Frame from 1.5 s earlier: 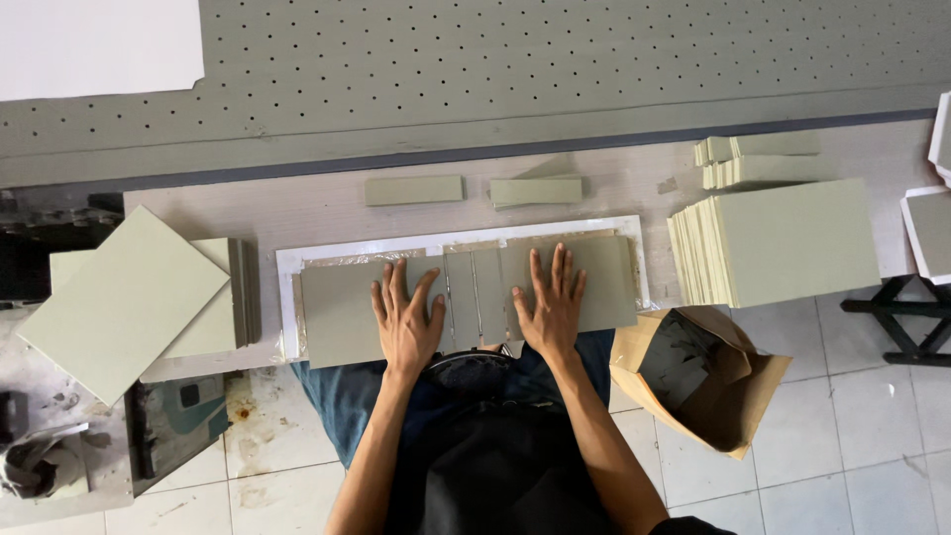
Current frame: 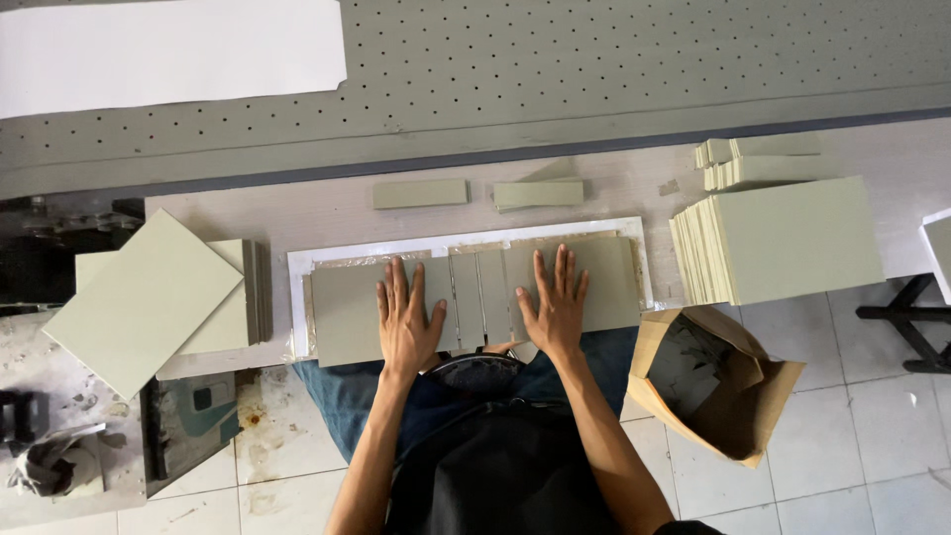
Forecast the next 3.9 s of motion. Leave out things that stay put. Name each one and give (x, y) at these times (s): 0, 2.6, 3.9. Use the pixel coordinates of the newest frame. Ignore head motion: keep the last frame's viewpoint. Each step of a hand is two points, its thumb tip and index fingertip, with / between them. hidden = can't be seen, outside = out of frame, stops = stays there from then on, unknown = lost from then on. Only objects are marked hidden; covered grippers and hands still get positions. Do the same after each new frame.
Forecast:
red cover sheet with white back: (166, 53) (546, 306) (469, 306)
left hand: (445, 305)/(420, 268) (319, 278)/(285, 279) (297, 320)/(312, 276)
right hand: (518, 292)/(537, 255) (837, 288)/(822, 372) (641, 291)/(654, 285)

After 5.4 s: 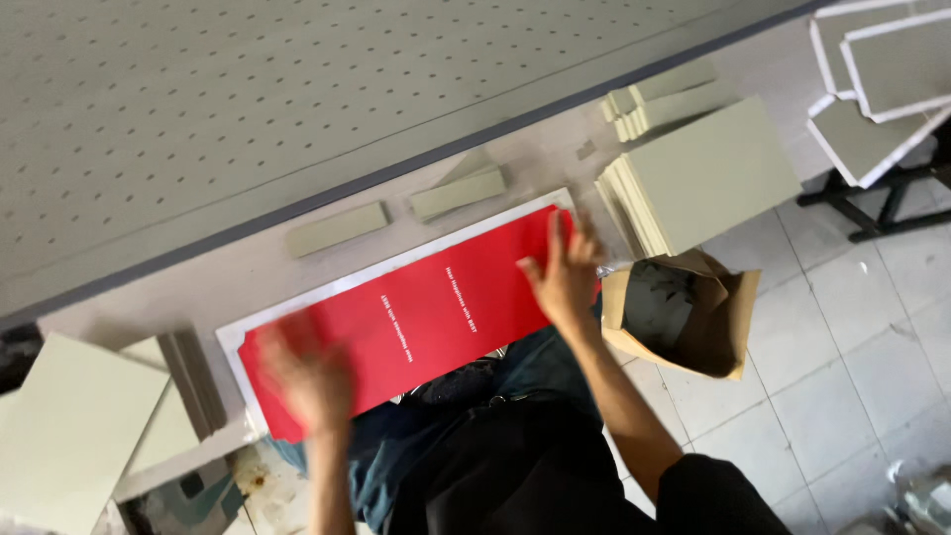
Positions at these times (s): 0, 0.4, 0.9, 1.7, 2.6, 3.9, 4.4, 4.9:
red cover sheet with white back: (426, 315) (426, 318) (426, 318) (426, 318) outside (457, 79) stops
large grey cardboard panel: hidden hidden hidden hidden (329, 76) (410, 41) hidden hidden
large grey cardboard panel: (71, 438) (71, 438) (71, 438) (71, 438) (71, 438) hidden (333, 385) (350, 382)
large grey cardboard panel: (712, 175) (712, 175) (712, 175) (712, 175) (712, 175) (683, 203) (482, 351) (518, 286)
left hand: (336, 341)/(292, 322) (310, 336)/(285, 311) (403, 315)/(398, 283) (393, 398)/(372, 345) unknown
right hand: (521, 259)/(554, 212) (534, 253)/(552, 217) (456, 403)/(438, 356) (504, 374)/(482, 343) (415, 100)/(426, 96) (649, 273)/(653, 235) (477, 428)/(455, 374) (463, 342)/(485, 280)

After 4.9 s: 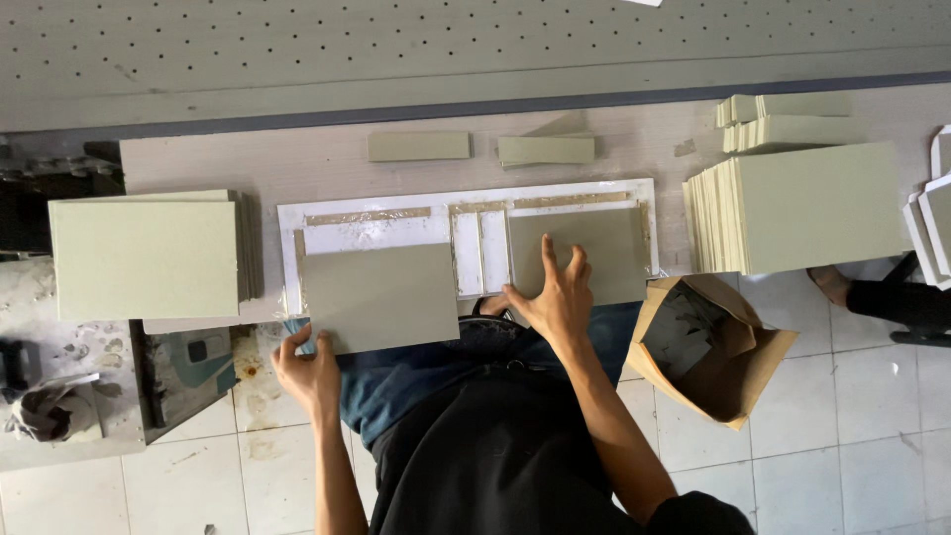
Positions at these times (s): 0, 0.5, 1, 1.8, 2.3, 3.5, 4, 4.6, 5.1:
large grey cardboard panel: (380, 297) (382, 300) (393, 290) (373, 267) stops
narrow grey cardboard strip: (419, 146) (419, 146) (419, 146) (419, 146) (419, 146) (435, 146) (456, 259) (466, 274) (463, 257)
narrow grey cardboard strip: (545, 149) (545, 149) (545, 149) (545, 149) (545, 149) (540, 172) (495, 258) stops
left hand: (322, 335)/(310, 330) (331, 334)/(315, 337) (352, 324)/(310, 320) (400, 273)/(388, 235) (401, 272)/(394, 236) (444, 174)/(429, 174) (463, 262)/(446, 263) (477, 293)/(481, 242) (475, 273)/(477, 225)
right hand: (507, 292)/(547, 239) (521, 266)/(541, 228) (435, 350)/(408, 311) (424, 312)/(397, 295) (427, 310)/(398, 292) (541, 204)/(560, 175) (485, 291)/(503, 254) (502, 300)/(493, 264) (494, 266)/(495, 231)

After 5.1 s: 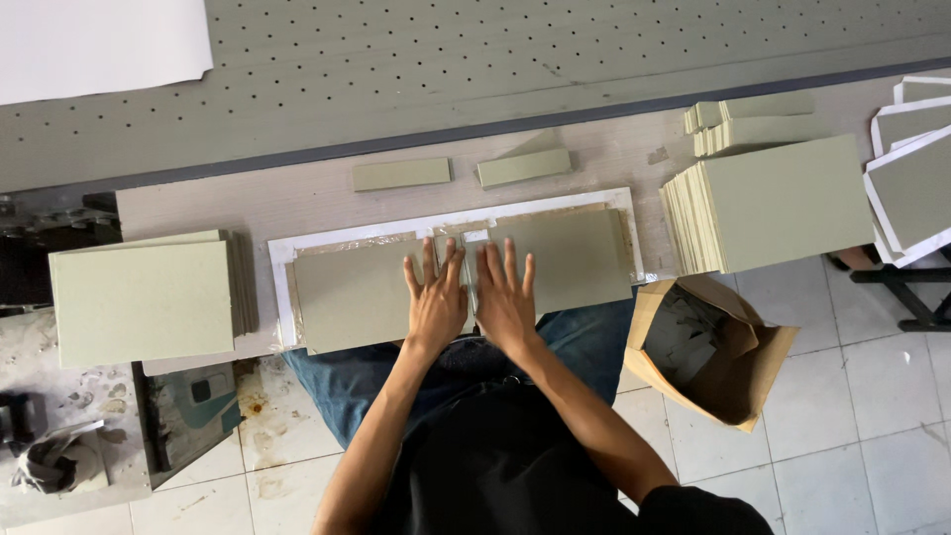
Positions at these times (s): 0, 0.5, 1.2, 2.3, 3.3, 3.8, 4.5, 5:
red cover sheet with white back: (101, 46) (101, 46) (101, 46) (101, 46) outside (350, 3) (498, 306) (486, 262)
left hand: (463, 294)/(461, 247) (462, 292)/(463, 254) (463, 292)/(463, 254) (456, 279)/(449, 243) (489, 89)/(480, 35) (472, 149)/(472, 106) (391, 191)/(408, 155) (291, 209)/(245, 208)
right hand: (480, 286)/(479, 252) (472, 293)/(471, 258) (476, 283)/(470, 248) (483, 278)/(484, 245) (478, 283)/(517, 223) (489, 232)/(529, 173) (796, 409)/(771, 356) (874, 296)/(855, 330)

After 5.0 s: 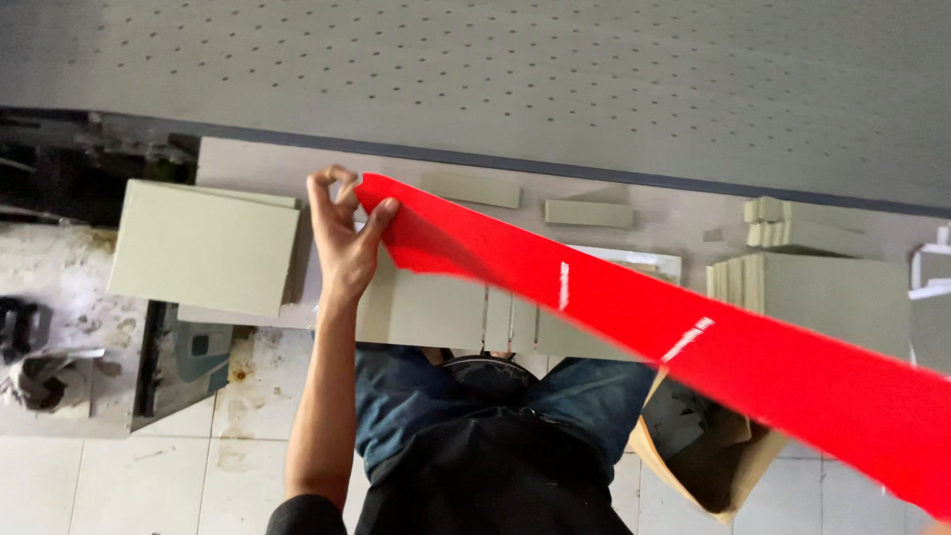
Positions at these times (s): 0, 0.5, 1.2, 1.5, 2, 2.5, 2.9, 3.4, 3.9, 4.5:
red cover sheet with white back: (624, 309) (497, 318) (494, 304) (497, 305) (508, 307) stops
left hand: (392, 203)/(351, 190) (340, 281)/(353, 260) (339, 274)/(349, 249) (338, 276)/(350, 250) (347, 270)/(352, 256) (343, 270)/(346, 253) (344, 271)/(346, 253) (489, 296)/(483, 261) (421, 269)/(402, 232) (496, 286)/(505, 255)
right hand: (904, 422)/(876, 450) (698, 340)/(739, 336) (683, 328)/(717, 318) (684, 325)/(715, 316) (678, 316)/(685, 309) (672, 305)/(666, 282) (666, 306)/(663, 281) (564, 300)/(596, 267) (595, 286)/(636, 261) (510, 395)/(508, 346)

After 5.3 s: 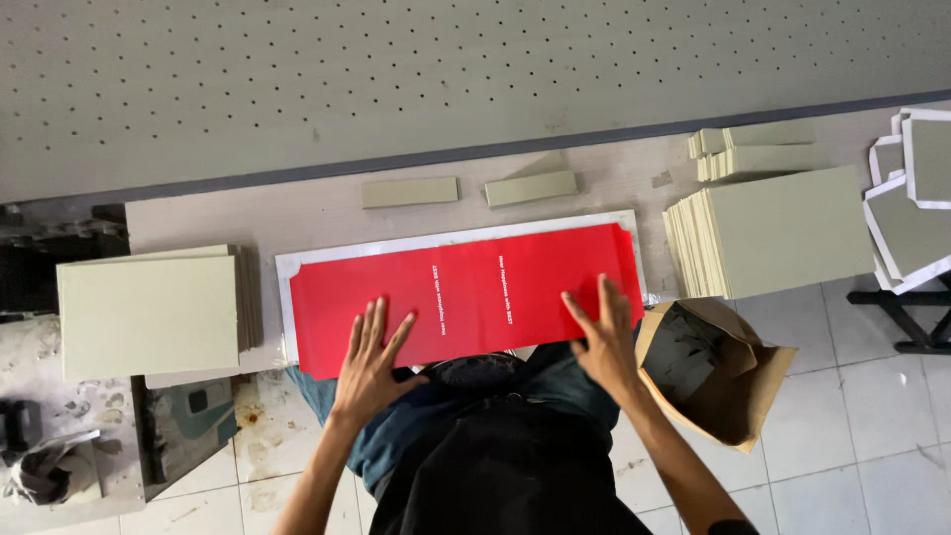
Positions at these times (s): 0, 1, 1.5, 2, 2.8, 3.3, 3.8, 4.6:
red cover sheet with white back: (471, 296) outside outside stops
large grey cardboard panel: hidden (418, 63) (420, 39) stops
large grey cardboard panel: (153, 326) (153, 326) (137, 319) (109, 329) (374, 325) (380, 317) (372, 319) (377, 312)
large grey cardboard panel: (789, 230) (789, 230) (789, 230) (812, 229) (585, 326) (567, 288) stops
right hand: (575, 338)/(560, 296) (503, 125)/(504, 128) (663, 225)/(690, 199) (784, 299)/(789, 270) (579, 374)/(587, 338) (507, 336)/(529, 292) (516, 296)/(529, 260) (516, 257)/(539, 214)

